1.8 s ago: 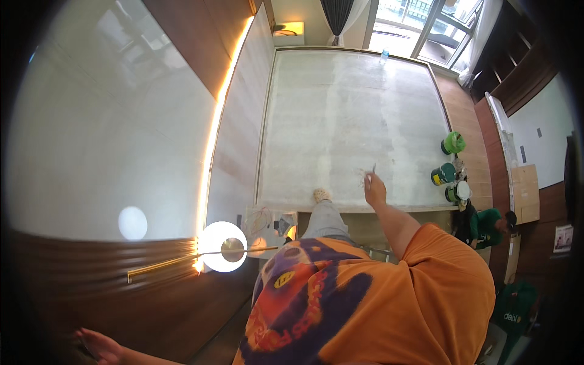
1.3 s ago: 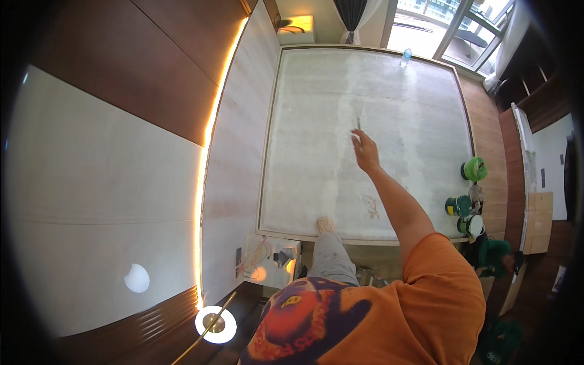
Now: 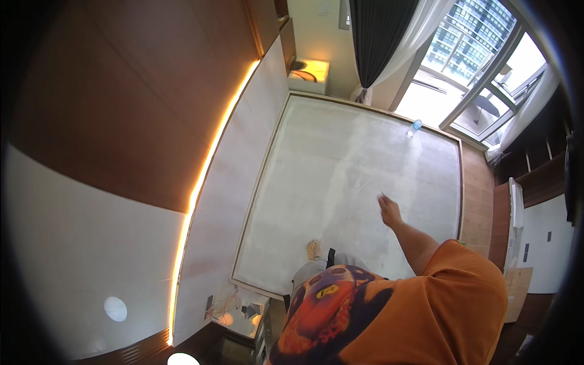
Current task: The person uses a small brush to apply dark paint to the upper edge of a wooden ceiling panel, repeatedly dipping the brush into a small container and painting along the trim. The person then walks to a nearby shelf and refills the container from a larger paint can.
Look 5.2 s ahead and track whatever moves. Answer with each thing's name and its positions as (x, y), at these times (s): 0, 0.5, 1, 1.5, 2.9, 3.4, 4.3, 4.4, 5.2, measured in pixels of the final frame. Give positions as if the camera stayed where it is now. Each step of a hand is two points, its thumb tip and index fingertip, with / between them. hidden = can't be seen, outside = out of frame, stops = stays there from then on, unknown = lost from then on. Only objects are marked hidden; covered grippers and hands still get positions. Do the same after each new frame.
small thin paintbrush: (385, 197) (427, 174) (400, 107) (428, 124) (285, 17) stops
small tape-edged paint container: hidden (267, 339) (280, 113) (308, 26) (289, 23) (284, 22) (270, 29) stops
left hand: (313, 288)/(322, 273) (257, 326)/(252, 314) (276, 120)/(268, 106) (303, 27)/(299, 22) (284, 23)/(289, 23) (281, 23)/(282, 22) (267, 29)/(267, 29) (267, 30)/(267, 29) (262, 28)/(264, 27)
right hand: (379, 201)/(380, 199) (426, 172)/(425, 171) (400, 107)/(398, 107) (425, 121)/(425, 123) (283, 17)/(283, 19) stops

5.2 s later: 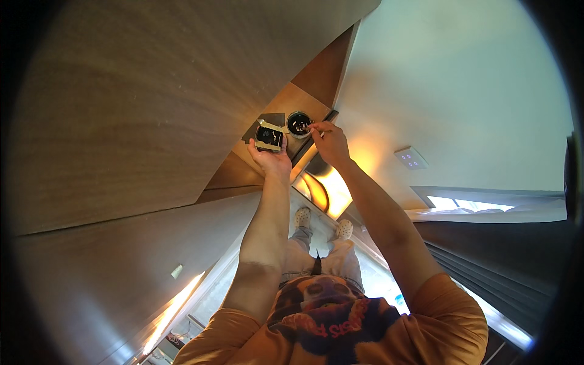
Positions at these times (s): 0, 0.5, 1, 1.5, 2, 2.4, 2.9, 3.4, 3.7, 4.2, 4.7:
small thin paintbrush: (317, 129) (331, 124) (327, 128) (333, 130) (323, 126) (323, 128) (328, 131) (333, 131) stops
small tape-edged paint container: (269, 137) (275, 130) (280, 122) (277, 126) (272, 133) (273, 136) (285, 126) stops
left hand: (250, 140)/(260, 128) (255, 133)/(264, 123) (261, 126)/(270, 117) (258, 128)/(267, 118) (253, 135)/(263, 125) (254, 135)/(264, 129) (267, 124)/(276, 120) (264, 126)/(274, 122) stops
right hand: (314, 128)/(312, 126) (325, 122)/(321, 121) (325, 125)/(318, 125) (330, 126)/(323, 125) (320, 125)/(317, 122) (320, 127)/(317, 125) (325, 130)/(320, 127) (330, 130)/(325, 127) stops

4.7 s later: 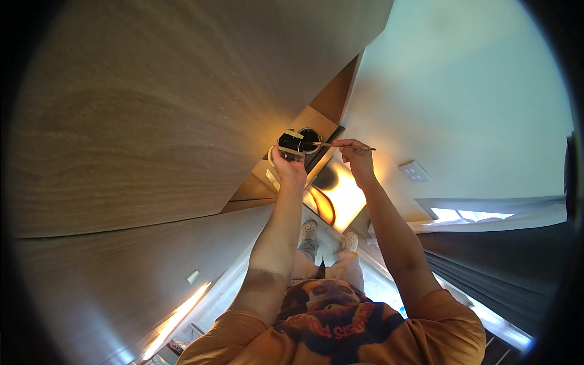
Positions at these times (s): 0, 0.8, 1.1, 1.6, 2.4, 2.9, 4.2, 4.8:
small thin paintbrush: (342, 146) (325, 137) (329, 139) (336, 141) (339, 142) (326, 143) (400, 191) (392, 348)
small tape-edged paint container: (291, 143) (284, 151) (284, 148) (294, 140) (293, 142) (284, 150) (330, 185) outside
left hand: (274, 143)/(282, 139) (266, 149)/(276, 144) (268, 146)/(276, 142) (277, 141)/(287, 137) (274, 144)/(284, 138) (266, 150)/(276, 145) (308, 191)/(324, 177) outside/(294, 352)
right hand: (340, 148)/(335, 144) (323, 137)/(323, 138) (326, 138)/(326, 138) (334, 139)/(331, 139) (336, 139)/(334, 139) (324, 141)/(324, 139) (402, 192)/(397, 188) (405, 346)/(396, 345)

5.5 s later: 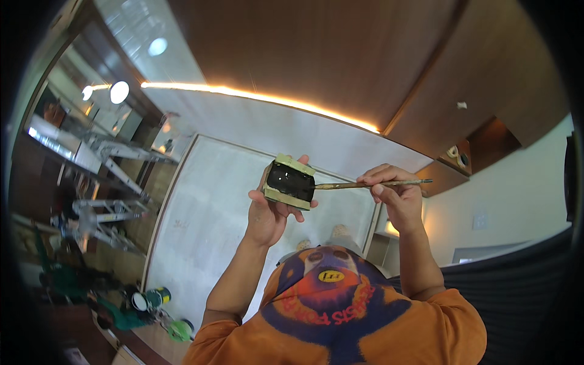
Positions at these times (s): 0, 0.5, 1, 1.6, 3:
small thin paintbrush: (370, 184) (222, 181) (122, 143) (74, 197) (74, 184)
small tape-edged paint container: (290, 182) (172, 220) (130, 200) (93, 224) (95, 207)
left hand: (247, 192)/(290, 155) (189, 235)/(158, 192) (142, 208)/(122, 185) (99, 233)/(88, 211) (100, 217)/(90, 196)
right hand: (373, 187)/(369, 180) (230, 183)/(218, 182) (120, 157)/(120, 158) (74, 209)/(76, 208) (75, 195)/(76, 194)

